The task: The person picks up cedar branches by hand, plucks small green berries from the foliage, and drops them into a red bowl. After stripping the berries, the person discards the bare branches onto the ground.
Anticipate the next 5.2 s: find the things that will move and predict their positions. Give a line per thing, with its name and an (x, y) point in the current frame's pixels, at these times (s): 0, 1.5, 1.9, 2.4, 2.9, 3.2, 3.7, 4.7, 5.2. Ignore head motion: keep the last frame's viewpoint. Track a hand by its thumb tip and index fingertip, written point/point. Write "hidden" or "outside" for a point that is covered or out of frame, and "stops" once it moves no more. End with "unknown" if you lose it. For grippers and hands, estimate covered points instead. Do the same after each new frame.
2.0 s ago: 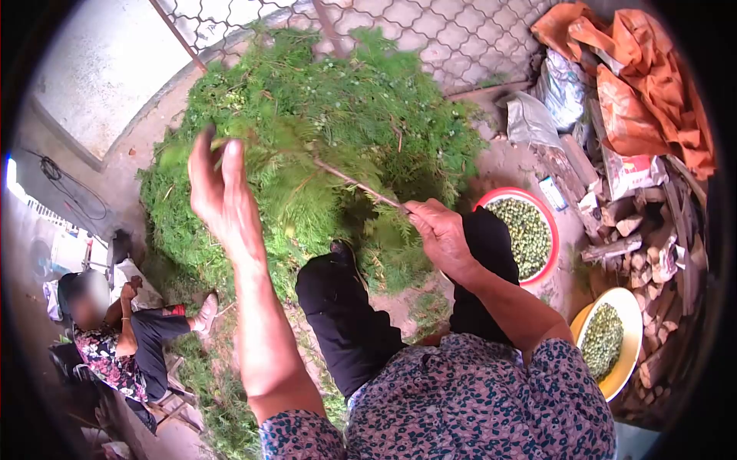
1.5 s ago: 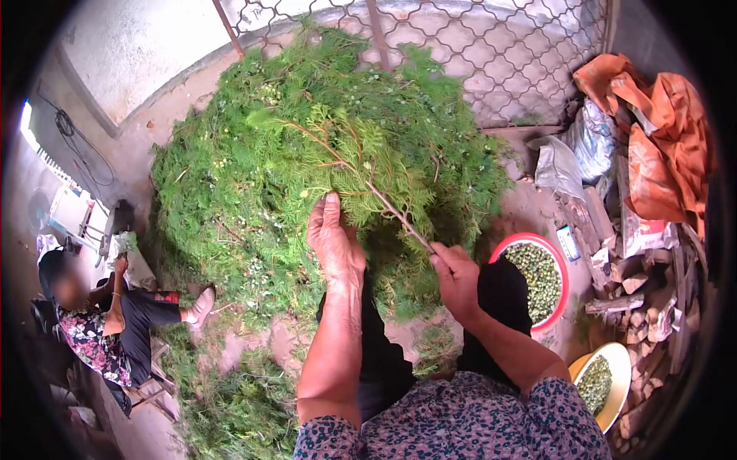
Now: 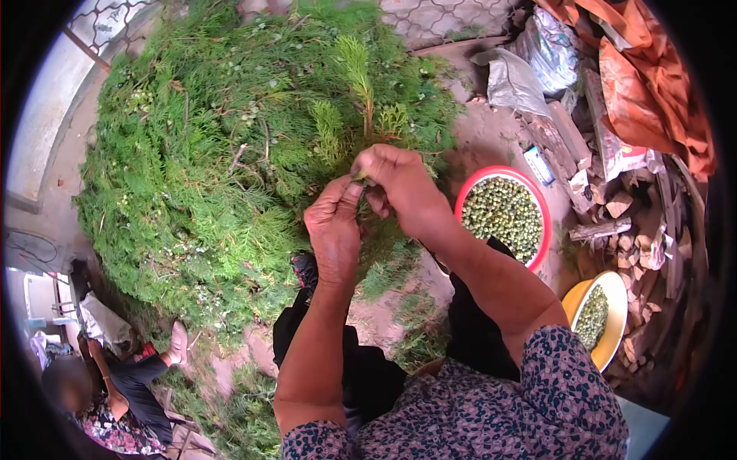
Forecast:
long cedar branch: (357, 138) (279, 176) (278, 169) (257, 184) (248, 189) (246, 189) (278, 160) (245, 223) (252, 215)
left hand: (358, 184)/(363, 183) (216, 203)/(204, 186) (273, 193)/(302, 181) (264, 194)/(286, 172) (284, 195)/(293, 181) (286, 181)/(292, 173) (319, 178)/(323, 189) (221, 205)/(234, 197) (215, 213)/(228, 199)
right hand: (364, 156)/(363, 171) (345, 242)/(344, 218) (355, 202)/(349, 182) (339, 234)/(316, 222) (337, 250)/(318, 244) (358, 196)/(354, 183) (346, 165)/(346, 149) (413, 149)/(396, 167) (381, 186)/(368, 155)

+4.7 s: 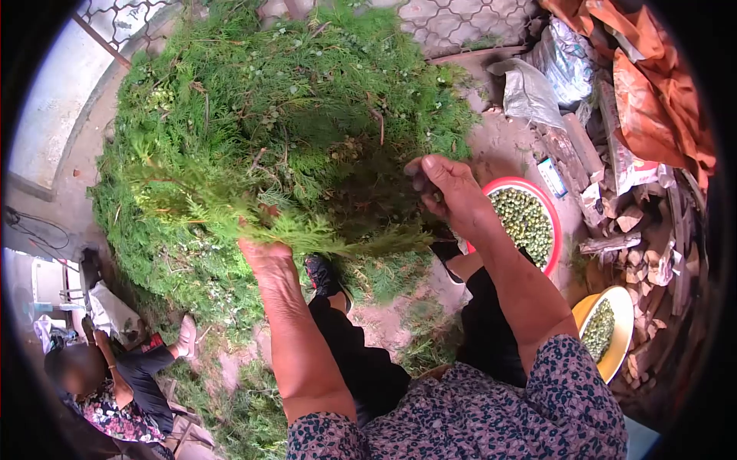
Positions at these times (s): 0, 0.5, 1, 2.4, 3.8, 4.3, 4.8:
long cedar branch: (263, 224) (270, 217) (273, 204) (304, 185) (330, 155) (322, 138) (350, 134)
left hand: (240, 206)/(253, 198) (234, 213)/(247, 200) (268, 211)/(274, 198) (308, 220)/(296, 201) (319, 183)/(316, 176) (327, 179)/(315, 177) (362, 184)/(356, 179)
right hand: (426, 161)/(410, 177) (395, 196)/(383, 165) (384, 183)/(378, 163) (414, 156)/(404, 171) (552, 215)/(554, 213) (543, 185)/(541, 184) (400, 167)/(396, 155)

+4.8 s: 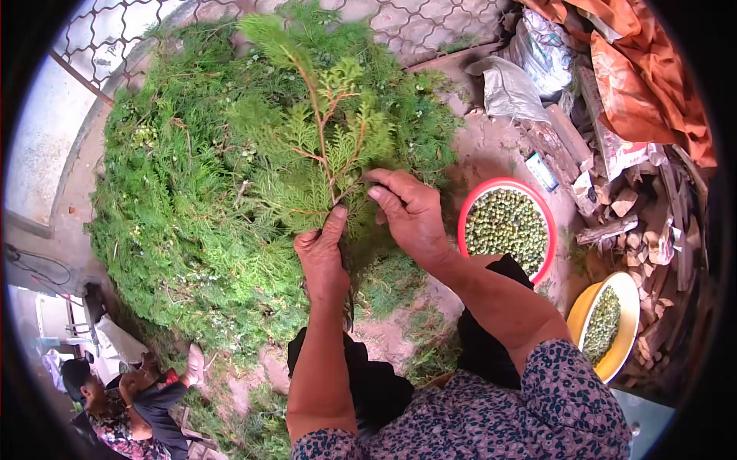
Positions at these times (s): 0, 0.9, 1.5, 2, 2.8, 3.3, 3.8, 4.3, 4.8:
long cedar branch: (322, 163) (315, 188) (327, 172) (318, 184) (311, 183) (298, 221) (281, 239) (172, 302) (215, 360)
left hand: (339, 212)/(333, 207) (338, 219)/(327, 204) (347, 220)/(333, 206) (349, 219)/(335, 205) (347, 215)/(330, 200) (256, 219)/(272, 204) (214, 257)/(224, 240) (181, 311)/(179, 306) (243, 391)/(240, 387)
right hand: (372, 192)/(368, 179) (377, 180)/(370, 180) (361, 207)/(358, 194) (364, 193)/(359, 194) (354, 213)/(357, 210) (494, 174)/(487, 165) (531, 207)/(528, 199) (442, 263)/(436, 254) (419, 281)/(412, 273)

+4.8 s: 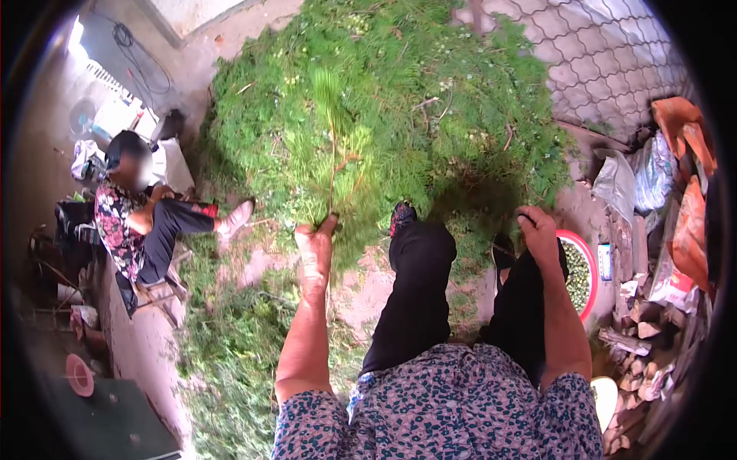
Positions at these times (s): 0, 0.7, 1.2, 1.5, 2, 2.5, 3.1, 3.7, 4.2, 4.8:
long cedar branch: (336, 178) (299, 294) (317, 300) (321, 305) (315, 330) hidden hidden hidden hidden hidden
small cedar sprig: hidden hidden hidden hidden hidden hidden hidden (399, 114) (381, 97) (418, 105)
left hand: (332, 219)/(332, 214) (300, 321)/(295, 320) (312, 329)/(304, 316) (317, 331)/(310, 318) (308, 349)/(307, 338) outside (335, 228)/(329, 220) (412, 132)/(411, 130) (375, 125)/(374, 124) (418, 118)/(427, 112)
right hand: (522, 220)/(521, 213) (416, 247)/(409, 238) (333, 292)/(325, 279) (330, 301)/(324, 289) (351, 258)/(348, 258) (379, 249)/(373, 244) (604, 261)/(608, 254) (462, 128)/(461, 124) (397, 96)/(394, 89) (454, 112)/(456, 108)

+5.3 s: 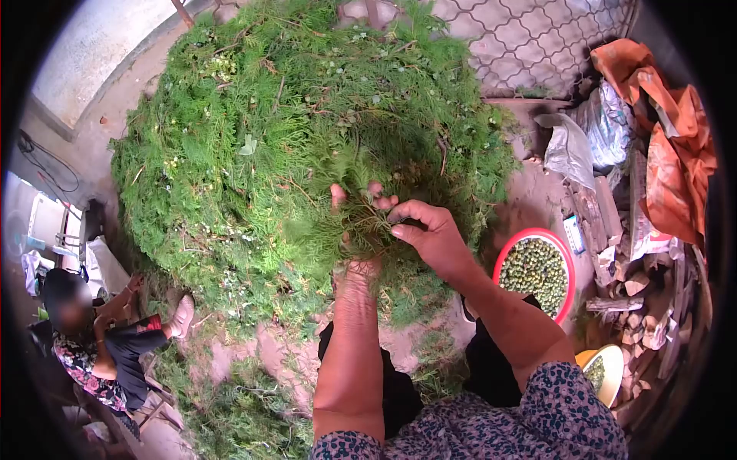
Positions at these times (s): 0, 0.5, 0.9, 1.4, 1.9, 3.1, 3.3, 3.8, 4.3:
small cedar sprig: (351, 224) (349, 223) (386, 189) (392, 189) (396, 196) (248, 367) (257, 393) hidden hidden
left hand: (342, 210)/(360, 178) (352, 214)/(351, 198) (419, 210)/(397, 193) (418, 214)/(410, 198) (413, 217)/(406, 199) (233, 367)/(261, 360) (269, 401)/(256, 388) outside (312, 339)/(302, 332)
right hand: (394, 234)/(393, 221) (375, 246)/(376, 227) (414, 199)/(404, 189) (416, 203)/(410, 204) (460, 174)/(448, 176) (480, 276)/(478, 263) (471, 284)/(468, 270) (456, 282)/(453, 269) (463, 276)/(458, 266)

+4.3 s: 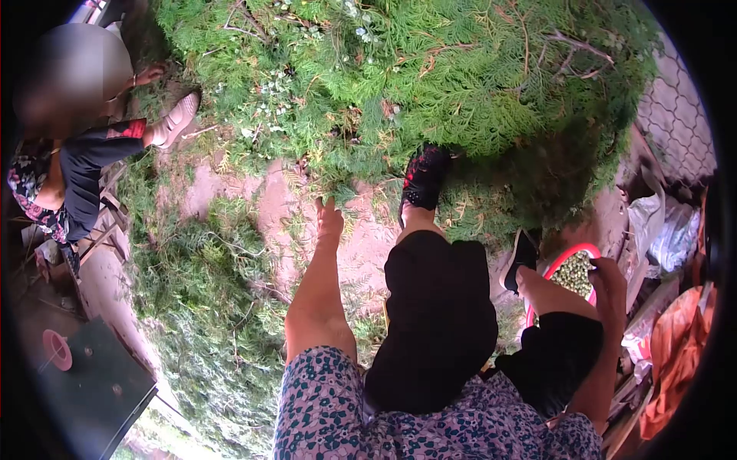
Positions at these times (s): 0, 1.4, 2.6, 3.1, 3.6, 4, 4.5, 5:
small cluster of green berries: (327, 195) (347, 194) (604, 312) (591, 322) (589, 332) (589, 321) (617, 327) hidden
left hand: (339, 211)/(331, 196) (340, 202)/(337, 192) (617, 332)/(625, 300) (596, 321)/(604, 306) (595, 332)/(592, 319) (608, 325)/(608, 310) (620, 328)/(613, 284) (608, 297)/(599, 275)
right hand: (596, 278)/(596, 264) (603, 284)/(604, 268) (542, 376)/(553, 367) (616, 332)/(619, 328) (613, 340)/(611, 335) (595, 337)/(583, 325) (640, 328)/(629, 325) (637, 357)/(633, 341)

